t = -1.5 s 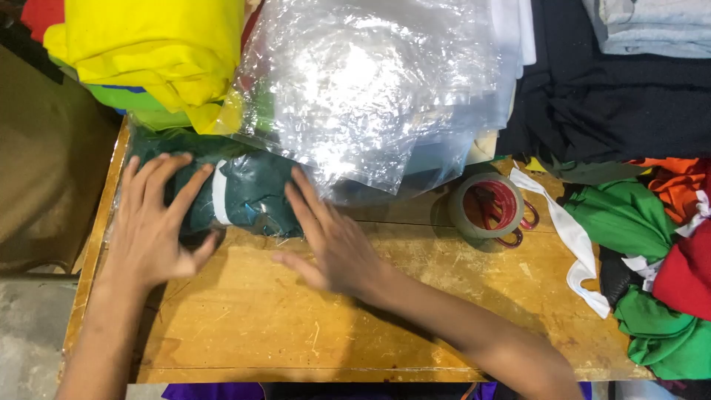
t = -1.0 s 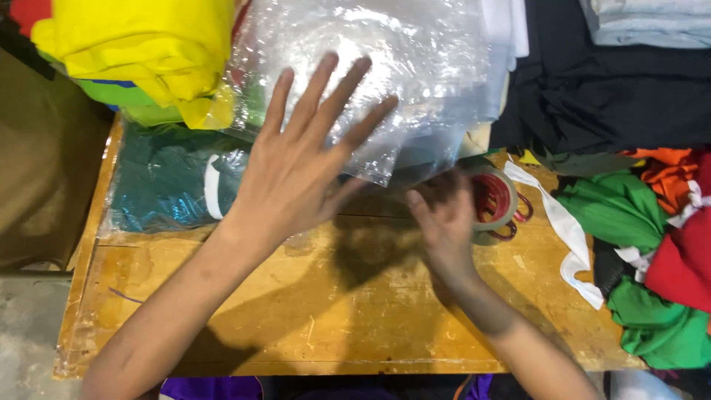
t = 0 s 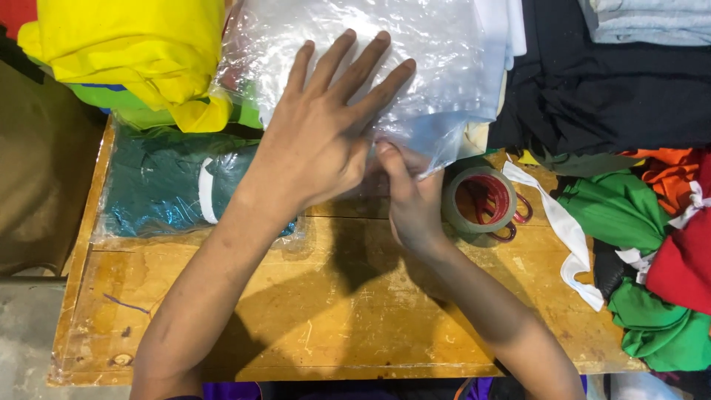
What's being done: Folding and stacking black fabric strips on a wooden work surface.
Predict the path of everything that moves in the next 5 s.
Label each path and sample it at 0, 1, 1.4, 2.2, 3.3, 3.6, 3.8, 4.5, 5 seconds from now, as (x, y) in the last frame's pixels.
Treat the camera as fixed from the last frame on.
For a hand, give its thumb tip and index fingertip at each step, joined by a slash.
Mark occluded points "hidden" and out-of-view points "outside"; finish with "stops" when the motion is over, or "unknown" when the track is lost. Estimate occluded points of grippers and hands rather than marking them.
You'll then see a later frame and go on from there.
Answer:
large shiny black fabric bundle with white band: hidden hidden hidden hidden outside outside outside outside (624, 206)
left hand: (378, 135)/(410, 66) (404, 175)/(425, 81) (370, 275)/(398, 265) (368, 284)/(398, 237) (508, 278)/(563, 232) (700, 262)/outside outside outside (634, 219)/(624, 217)
right hand: (380, 145)/(371, 171) (374, 229)/(365, 214) (372, 273)/(378, 272) (360, 277)/(367, 272) (491, 270)/(481, 254) outside outside outside (591, 243)/(638, 196)

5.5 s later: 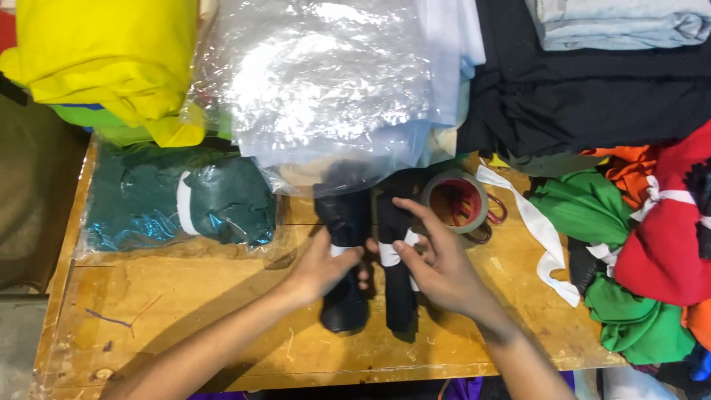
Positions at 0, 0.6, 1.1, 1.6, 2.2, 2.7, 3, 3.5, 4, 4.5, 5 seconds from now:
large shiny black fabric bundle with white band: (344, 250) (329, 248) (317, 253) stops
small stack of black fabric strips: (398, 256) (378, 252) (367, 256) (365, 258) stops
short white cloth tie: (394, 252) (375, 245) (362, 244) (359, 249) stops
left hand: (360, 255)/(362, 239) (345, 251)/(320, 207) (326, 262)/(357, 245) (346, 249)/(358, 240) (348, 244)/(350, 240) (343, 250)/(341, 252) (344, 253)/(345, 249) (342, 253)/(342, 254) (340, 253)/(342, 249) (343, 252)/(344, 251) (338, 252)/(338, 252)
right hand: (399, 250)/(394, 204) (381, 226)/(377, 221) (368, 249)/(364, 224) (360, 252)/(356, 235) (368, 249)/(359, 238) (369, 250)/(358, 250) (366, 253)/(359, 251) (366, 254)/(357, 250) (364, 250)/(356, 248) (364, 251)/(360, 248) (371, 248)/(369, 251)

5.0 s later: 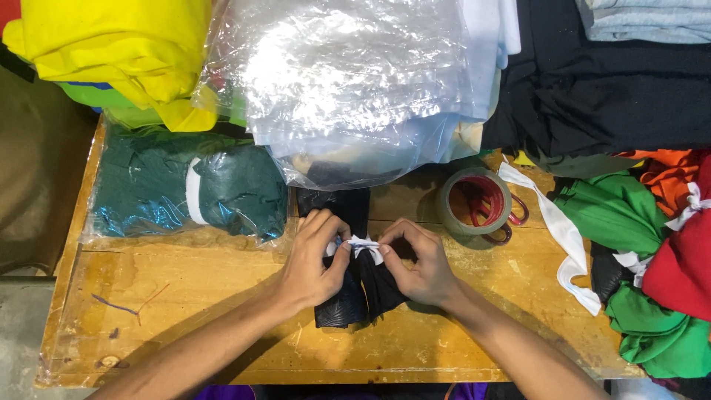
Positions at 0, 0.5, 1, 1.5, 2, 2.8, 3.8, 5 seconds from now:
small stack of black fabric strips: (370, 253) (369, 257) (371, 257) (375, 258) (385, 256) (378, 261) stops
short white cloth tie: (364, 246) (363, 253) (365, 252) (370, 252) (381, 248) (378, 260) (375, 247) (367, 243)
clear tape roll with red core: (474, 203) (474, 203) (474, 203) (474, 203) (504, 198) stops
left hand: (347, 246)/(347, 246) (354, 257)/(359, 247) (342, 250)/(348, 248) (351, 267)/(356, 255) (349, 264)/(362, 245) (360, 258)/(365, 250) (356, 255)/(352, 255) (354, 250)/(355, 246)
right hand: (382, 243)/(379, 246) (366, 264)/(365, 255) (382, 253)/(383, 259) (394, 233)/(383, 234) (414, 223)/(433, 187) (383, 257)/(379, 250) (389, 247)/(387, 249) (383, 244)/(377, 238)

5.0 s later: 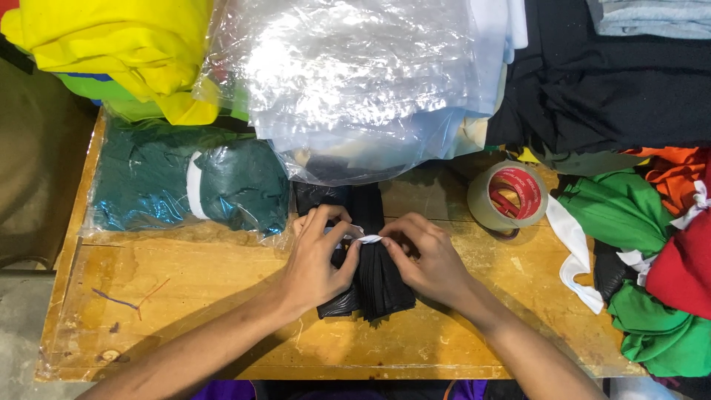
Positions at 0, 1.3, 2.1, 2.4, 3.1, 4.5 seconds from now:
large shiny black fabric bundle with white band: (328, 244) (328, 244) (328, 244) (328, 244) (322, 249) (282, 246)
small stack of black fabric strips: (377, 254) (381, 250) (382, 250) (384, 251) (428, 236) (387, 251)
short white cloth tie: (370, 239) (371, 268) (369, 261) (371, 263) (374, 244) (348, 257)
left hand: (356, 246)/(357, 242) (346, 261)/(364, 257) (364, 269)/(362, 266) (362, 270)/(360, 268) (345, 291)/(348, 263) (344, 273)/(327, 274)
right hand: (386, 241)/(380, 234) (412, 216)/(413, 206) (382, 251)/(397, 241) (386, 245)/(395, 239) (421, 230)/(421, 219) (360, 278)/(368, 230)

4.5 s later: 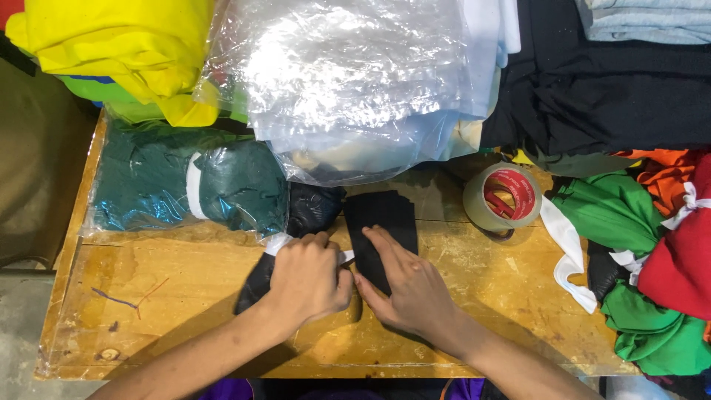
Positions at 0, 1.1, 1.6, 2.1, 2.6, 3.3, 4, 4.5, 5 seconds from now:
short white cloth tie: (345, 257) hidden hidden hidden (330, 291) (330, 291) hidden hidden hidden
black fabric strip: hidden hidden (379, 258) (383, 261) (375, 257) (376, 274) (390, 268) (416, 253) (427, 254)
left hand: (342, 272)/(325, 274) (349, 261)/(361, 251) (343, 266)/(365, 236) (349, 267)/(363, 267) (345, 240)/(342, 226) (355, 255)/(375, 216) (356, 261)/(375, 218) (352, 257)/(383, 238) (367, 275)/(383, 269)
right hand: (357, 277)/(365, 230) (364, 290)/(371, 262) (398, 251)/(391, 243) (412, 256)/(404, 255) (398, 266)/(400, 264) (381, 259)/(388, 254) (406, 236)/(395, 237) (439, 209)/(440, 192) (439, 213)/(440, 196)

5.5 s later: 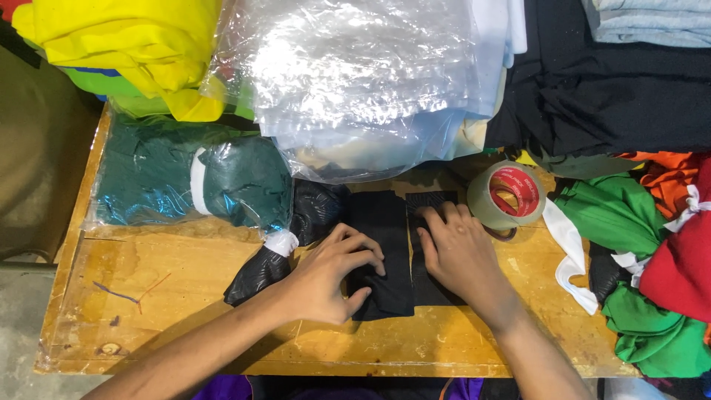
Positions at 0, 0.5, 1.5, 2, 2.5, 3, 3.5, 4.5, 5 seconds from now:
black fabric strip: hidden (382, 255) (399, 256) (396, 256) (398, 258) (398, 250) (418, 244) (435, 247) (437, 248)
left hand: (368, 292)/(377, 277) (372, 265)/(373, 270) (372, 267)/(374, 232) (372, 284)/(371, 230) (368, 279)/(385, 230) (371, 285)/(392, 241) (375, 282)/(398, 229) (372, 278)/(391, 271) (371, 277)/(386, 284)
right hand: (419, 228)/(421, 213) (395, 237)/(396, 230) (414, 241)/(409, 236) (399, 253)/(397, 201) (400, 250)/(391, 209) (398, 261)/(397, 199) (409, 251)/(419, 189) (435, 230)/(446, 205) (440, 223)/(449, 205)

